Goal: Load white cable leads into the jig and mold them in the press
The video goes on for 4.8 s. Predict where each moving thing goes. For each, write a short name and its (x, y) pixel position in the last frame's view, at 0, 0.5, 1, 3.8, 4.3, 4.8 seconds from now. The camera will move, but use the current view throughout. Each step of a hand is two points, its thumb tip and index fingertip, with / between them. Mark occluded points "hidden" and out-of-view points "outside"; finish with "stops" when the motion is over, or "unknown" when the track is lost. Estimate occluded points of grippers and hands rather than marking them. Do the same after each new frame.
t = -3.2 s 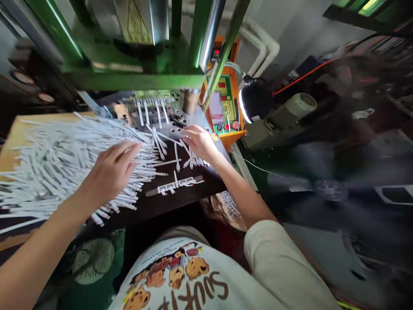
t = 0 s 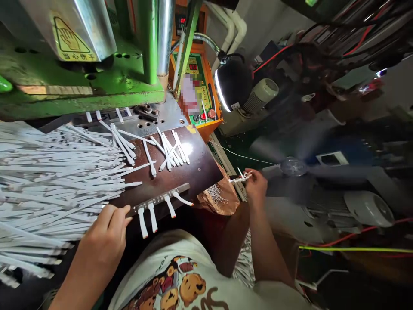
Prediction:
slotted metal jig bar: (158, 200) (157, 203) (148, 205) stops
pair of molded white cable leads: (177, 203) (173, 210) (181, 140) hidden hidden hidden
left hand: (127, 216)/(130, 209) (142, 211)/(153, 210) unknown
right hand: (247, 170)/(241, 167) (172, 202)/(166, 202) (178, 137)/(186, 145) (80, 282)/(68, 289) unknown

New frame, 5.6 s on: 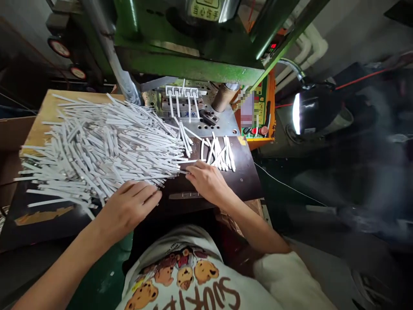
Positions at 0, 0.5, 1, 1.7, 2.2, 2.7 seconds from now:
slotted metal jig bar: (187, 195) (187, 195) (187, 195) (198, 191) (195, 192) (195, 192)
white cable lead: hidden (165, 161) (189, 211) (199, 207) stops
white cable lead: hidden (225, 182) (220, 202) (217, 203) stops
left hand: (148, 197)/(163, 196) (156, 164)/(163, 160) (177, 190)/(188, 184) (192, 198)/(196, 196) (166, 158)/(172, 160) (160, 185)/(170, 172)
right hand: (188, 174)/(189, 176) (214, 187)/(209, 187) (210, 197)/(208, 198) (209, 189)/(201, 191) (187, 159)/(184, 158) (217, 194)/(215, 195)

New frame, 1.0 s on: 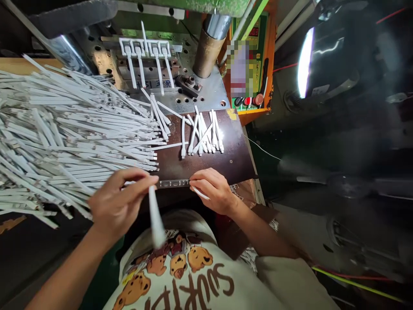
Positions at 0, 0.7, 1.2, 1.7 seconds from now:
white cable lead: (156, 215) (175, 203) stops
left hand: (147, 186)/(157, 179) (170, 191)/(174, 188) (123, 149)/(133, 150) (124, 183)/(131, 167)
right hand: (191, 187)/(189, 188) (190, 178)/(180, 181) (159, 145)/(158, 144) (198, 182)/(197, 184)

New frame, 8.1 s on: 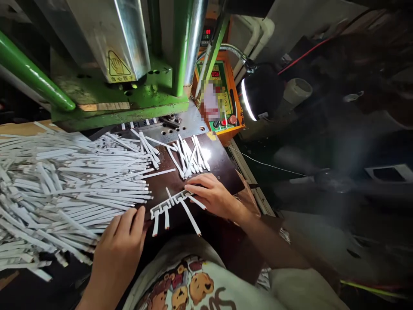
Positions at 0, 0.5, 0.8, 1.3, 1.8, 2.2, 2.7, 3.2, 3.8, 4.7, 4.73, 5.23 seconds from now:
slotted metal jig bar: (169, 203) (173, 205) (175, 201) (183, 199) (172, 206) (172, 206) (172, 206) (172, 206) (172, 205) (165, 208) (165, 208) (170, 206)
white plastic runner: (170, 200) (157, 185) (259, 179) hidden hidden hidden hidden hidden hidden hidden hidden hidden
molded white cable lead: hidden (163, 173) (192, 181) (192, 181) (192, 181) (182, 183) hidden hidden hidden hidden hidden hidden
white cable lead: hidden hidden hidden hidden hidden hidden (90, 162) (115, 227) (170, 223) stops
white cable lead: hidden hidden hidden hidden hidden hidden hidden (171, 160) (184, 227) stops
white cable lead: hidden hidden hidden hidden hidden hidden hidden hidden hidden (75, 198) (80, 212) (156, 233)
white cable lead: hidden hidden hidden hidden hidden hidden hidden hidden hidden (161, 182) (169, 182) (200, 214)
left hand: (141, 225)/(143, 210) (143, 222)/(150, 220) (151, 221)/(150, 218) (163, 219)/(173, 208) (190, 167)/(186, 172) (142, 175)/(140, 180) (104, 177)/(111, 178) (136, 218)/(141, 216) (159, 215)/(166, 209) (79, 187)/(85, 177) (76, 190)/(82, 177) (151, 216)/(157, 210)
right hand: (192, 198)/(186, 191) (163, 159)/(156, 163) (264, 172)/(261, 170) (211, 204)/(205, 198) (199, 148)/(204, 156) (194, 183)/(197, 187) (180, 150)/(182, 152) (168, 173)/(170, 178) (180, 208)/(177, 211) (183, 177)/(174, 177) (188, 180)/(179, 180) (187, 203)/(184, 205)

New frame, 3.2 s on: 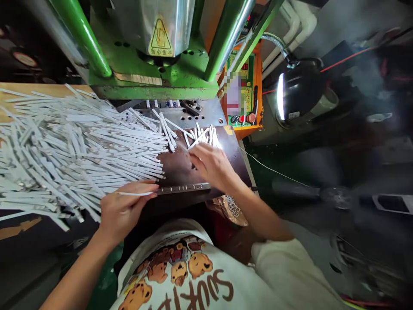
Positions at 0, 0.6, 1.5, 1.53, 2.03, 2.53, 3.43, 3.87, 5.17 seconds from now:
slotted metal jig bar: hidden hidden hidden hidden hidden (141, 76) (172, 108) (183, 120) (174, 183)
white plastic runner: hidden hidden hidden hidden hidden (140, 73) (172, 107) (183, 119) (175, 180)
white cable lead: hidden hidden hidden hidden (144, 95) (144, 95) (147, 97) (172, 134) (160, 195)
white cable lead: hidden hidden hidden hidden (174, 95) (174, 95) (176, 97) hidden (201, 182)
white cable lead: (136, 194) (183, 202) (182, 199) (182, 199) (182, 199) (182, 199) (182, 199) (182, 199) (155, 90)
white cable lead: (196, 142) (197, 207) (196, 205) (196, 205) (196, 205) (196, 205) (196, 205) (196, 205) (172, 97)
white cable lead: hidden hidden (106, 159) (109, 173) (166, 208) (166, 206) (165, 203) (165, 203) (144, 89)
white cable lead: hidden hidden (177, 163) (184, 165) (209, 200) (210, 200) (204, 202) (204, 202) (181, 96)
left hand: (151, 192)/(157, 190) (171, 194)/(178, 190) (110, 151)/(116, 143) (107, 153)/(113, 143) (163, 193)/(169, 189) (165, 198)/(167, 196) unknown
right hand: (186, 156)/(186, 161) (192, 191)/(188, 193) (199, 163)/(189, 161) (203, 167)/(194, 165) (198, 188)/(195, 189) (198, 193)/(189, 193) (179, 70)/(174, 75) (217, 119)/(205, 113) (184, 89)/(180, 85)

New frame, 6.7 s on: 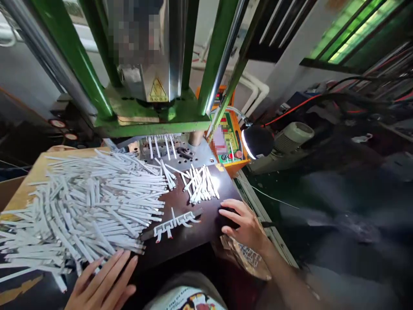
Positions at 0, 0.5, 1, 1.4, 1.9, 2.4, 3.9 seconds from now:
slotted metal jig bar: (173, 224) (173, 224) (173, 224) (173, 224) (173, 223) (184, 227) (184, 228)
white plastic runner: (174, 221) (174, 221) (174, 221) (174, 221) (174, 221) (174, 211) (262, 244)
white cable lead: (159, 236) (159, 236) (159, 236) (159, 236) (158, 237) (169, 242) (178, 243)
white cable lead: (195, 221) (195, 221) (195, 221) (195, 221) (196, 222) (211, 230) (209, 235)
left hand: (131, 274)/(137, 254) (111, 270)/(130, 255) (112, 271)/(129, 258) (113, 271)/(129, 258) (145, 247)/(153, 229) (159, 236)/(165, 234) (196, 180)/(191, 178)
right hand: (220, 220)/(216, 209) (232, 222)/(215, 209) (230, 221)/(215, 209) (228, 220)/(214, 209) (196, 228)/(192, 213) (180, 190)/(174, 195) (284, 237)/(284, 228)

